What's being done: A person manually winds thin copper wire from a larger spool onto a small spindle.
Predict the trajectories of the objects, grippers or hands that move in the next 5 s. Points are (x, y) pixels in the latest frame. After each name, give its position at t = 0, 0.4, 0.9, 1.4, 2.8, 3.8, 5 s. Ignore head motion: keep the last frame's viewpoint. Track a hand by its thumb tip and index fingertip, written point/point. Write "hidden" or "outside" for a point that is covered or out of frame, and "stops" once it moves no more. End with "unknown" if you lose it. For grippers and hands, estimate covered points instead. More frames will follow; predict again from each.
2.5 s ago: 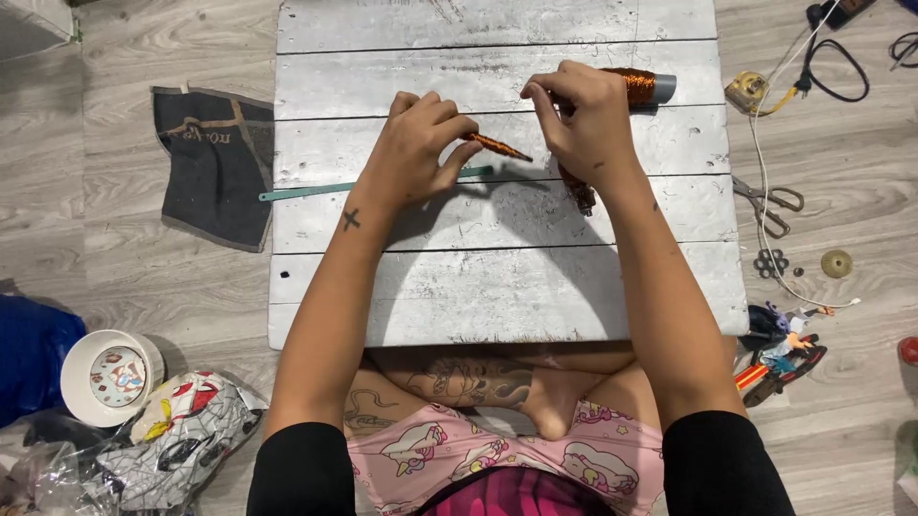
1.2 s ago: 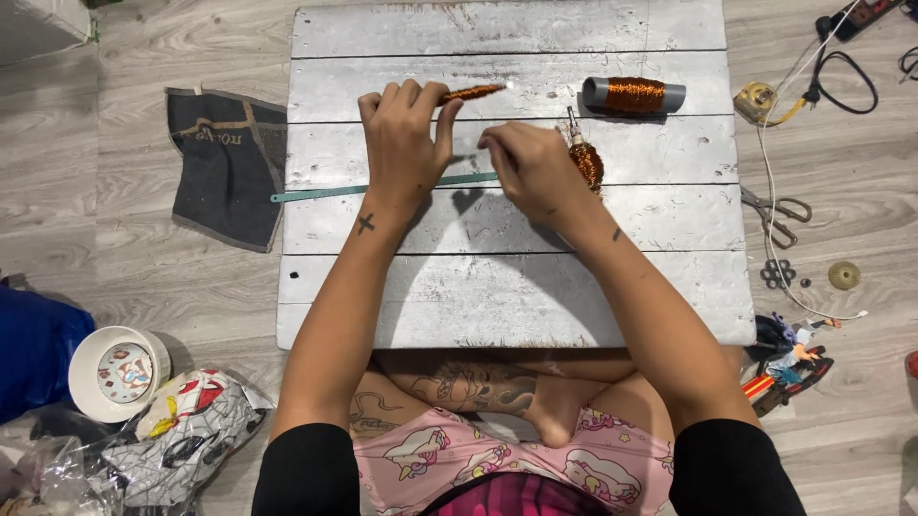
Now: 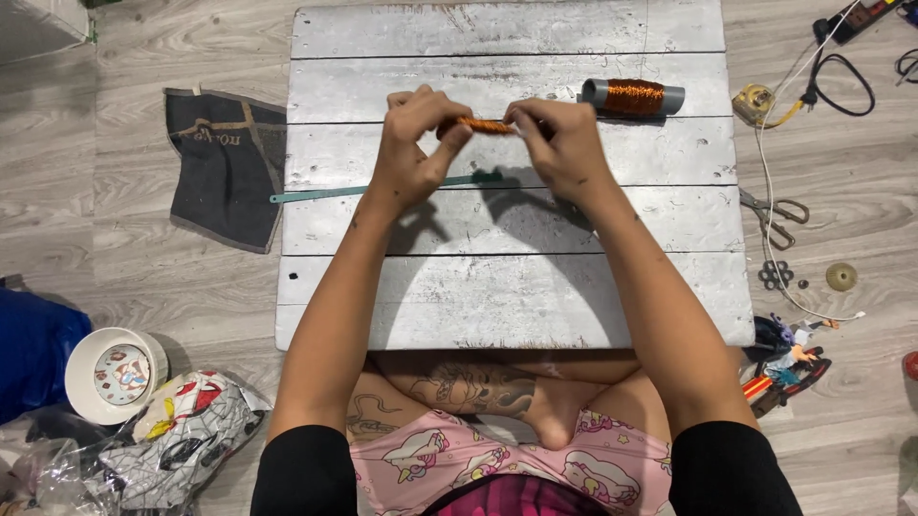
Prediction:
thin metal spindle wound with copper wire: (473, 125) (474, 120) (465, 108) (461, 101) (471, 103) (495, 147) (489, 155)
left hand: (475, 126)/(478, 125) (484, 124)/(470, 120) (466, 112)/(471, 112) (466, 104)/(459, 108) (474, 106)/(480, 100) (491, 148)/(503, 179) (501, 143)/(507, 128)
right hand: (512, 117)/(502, 120) (518, 124)/(508, 131) (513, 117)/(501, 125) (505, 137)/(488, 144) (513, 123)/(504, 126) (507, 132)/(483, 125) (492, 149)/(474, 124)

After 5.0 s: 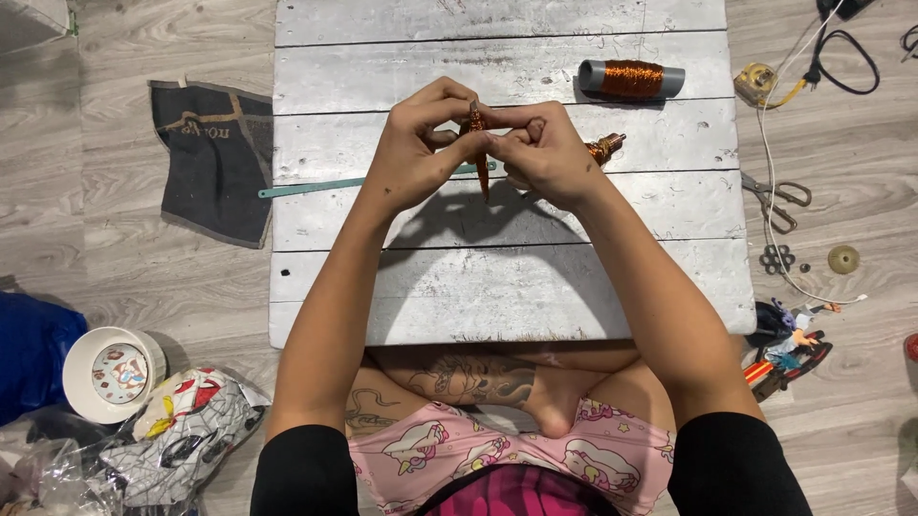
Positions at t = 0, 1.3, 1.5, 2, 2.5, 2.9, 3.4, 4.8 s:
thin metal spindle wound with copper wire: (479, 148) (477, 68) (473, 35) (466, 128) (459, 72) (452, 115) (448, 67) (454, 115)
left hand: (491, 135)/(497, 118) (427, 47)/(426, 31) (441, 18)/(444, 10) (467, 99)/(472, 94) (413, 52)/(418, 38) (460, 95)/(460, 89) (409, 52)/(412, 41) (449, 85)/(459, 93)
right hand: (483, 141)/(463, 114) (476, 108)/(479, 111) (468, 117)/(474, 121) (507, 86)/(501, 85) (453, 143)/(450, 142) (501, 93)/(498, 90) (443, 144)/(435, 142) (504, 86)/(488, 92)

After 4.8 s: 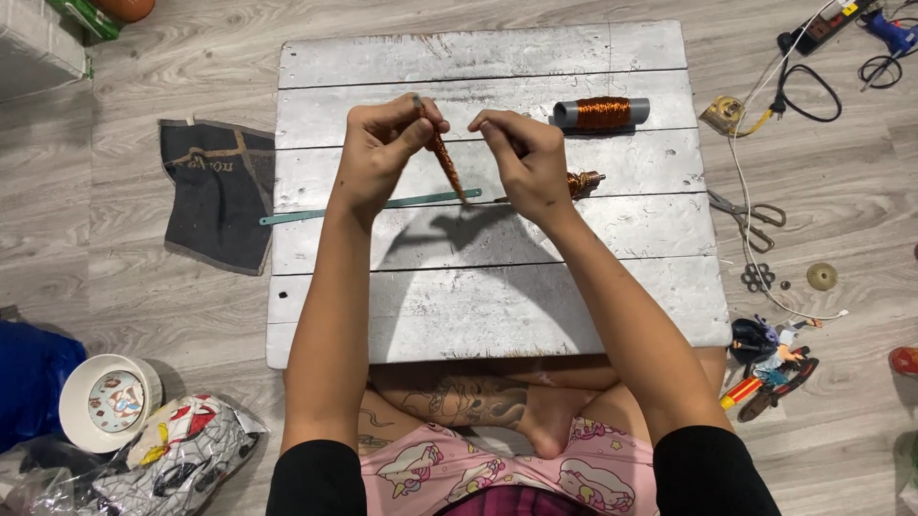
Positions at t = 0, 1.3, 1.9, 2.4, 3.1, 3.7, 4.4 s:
thin metal spindle wound with copper wire: (440, 149) (438, 113) (433, 117) (440, 159) (439, 166) (445, 158) (446, 163)
left hand: (435, 123)/(445, 130) (413, 94)/(418, 84) (387, 96)/(393, 83) (429, 129)/(440, 124) (410, 134)/(426, 128) (439, 135)/(442, 150) (450, 143)/(453, 152)
right hand: (485, 123)/(471, 128) (442, 170)/(430, 171) (455, 162)/(437, 161) (482, 125)/(468, 135) (476, 135)/(460, 141) (487, 127)/(470, 135) (486, 128)/(471, 135)

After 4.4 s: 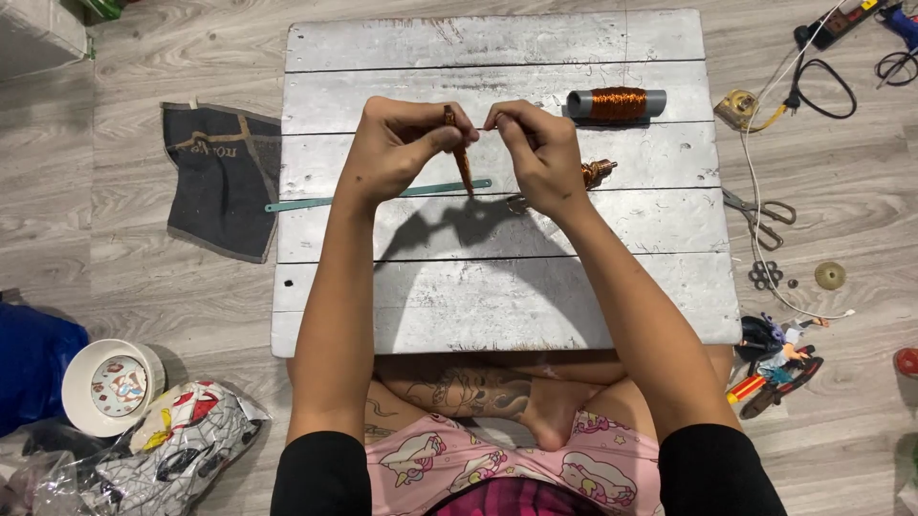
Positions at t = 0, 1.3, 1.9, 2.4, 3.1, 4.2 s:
thin metal spindle wound with copper wire: (460, 152) (428, 104) (451, 144) (458, 124) (447, 97) (409, 111)
left hand: (465, 132)/(467, 141) (384, 88)/(386, 67) (409, 103)/(423, 91) (453, 96)/(458, 100) (407, 81)/(409, 64) (390, 70)/(397, 64)
right hand: (502, 117)/(486, 124) (457, 168)/(441, 168) (486, 140)/(470, 137) (497, 127)/(482, 130) (466, 159)/(454, 171) (492, 131)/(475, 134)

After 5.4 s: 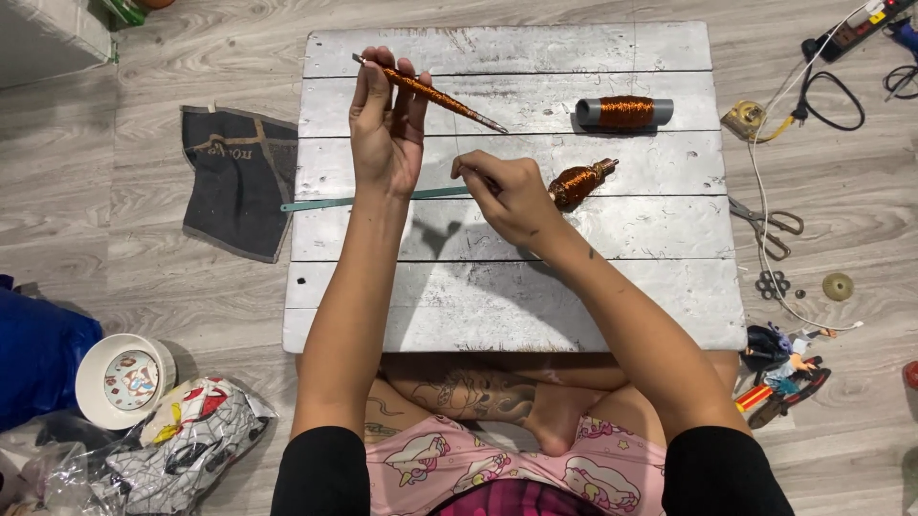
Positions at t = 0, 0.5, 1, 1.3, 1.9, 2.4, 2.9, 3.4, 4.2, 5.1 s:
thin metal spindle wound with copper wire: (429, 93) (439, 121) (443, 104) (433, 106) (444, 124) (435, 100) (434, 95) (449, 123) (453, 121) (460, 110)
left hand: (374, 71)/(377, 54) (399, 78)/(409, 66) (411, 74)/(419, 67) (381, 74)/(386, 55) (420, 82)/(428, 72) (402, 68)/(410, 59) (388, 68)/(391, 51) (408, 79)/(417, 61) (427, 79)/(438, 65) (445, 89)/(459, 84)
right hand: (466, 172)/(453, 174) (498, 142)/(484, 148) (504, 142)/(490, 146) (494, 142)/(480, 141) (503, 136)/(488, 146) (480, 159)/(466, 164) (467, 171)/(455, 182) (493, 142)/(479, 142) (499, 134)/(486, 140) (488, 139)/(486, 154)

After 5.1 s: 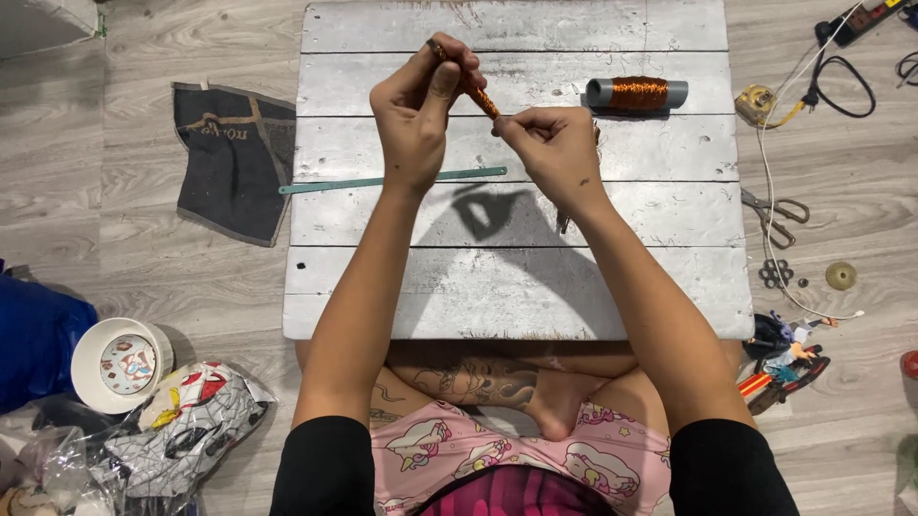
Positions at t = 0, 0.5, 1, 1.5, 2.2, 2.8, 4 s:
thin metal spindle wound with copper wire: (470, 87) (479, 124) (518, 80) (487, 83) (467, 79) (460, 70) (470, 88)
left hand: (455, 64)/(470, 59) (479, 85)/(502, 55) (517, 103)/(523, 103) (491, 101)/(503, 96) (471, 84)/(475, 70) (491, 82)/(484, 75) (491, 101)/(485, 91)
right hand: (497, 120)/(494, 136) (472, 173)/(468, 173) (499, 130)/(490, 137) (495, 124)/(494, 129) (509, 117)/(497, 122) (510, 118)/(500, 126) (526, 104)/(513, 113)

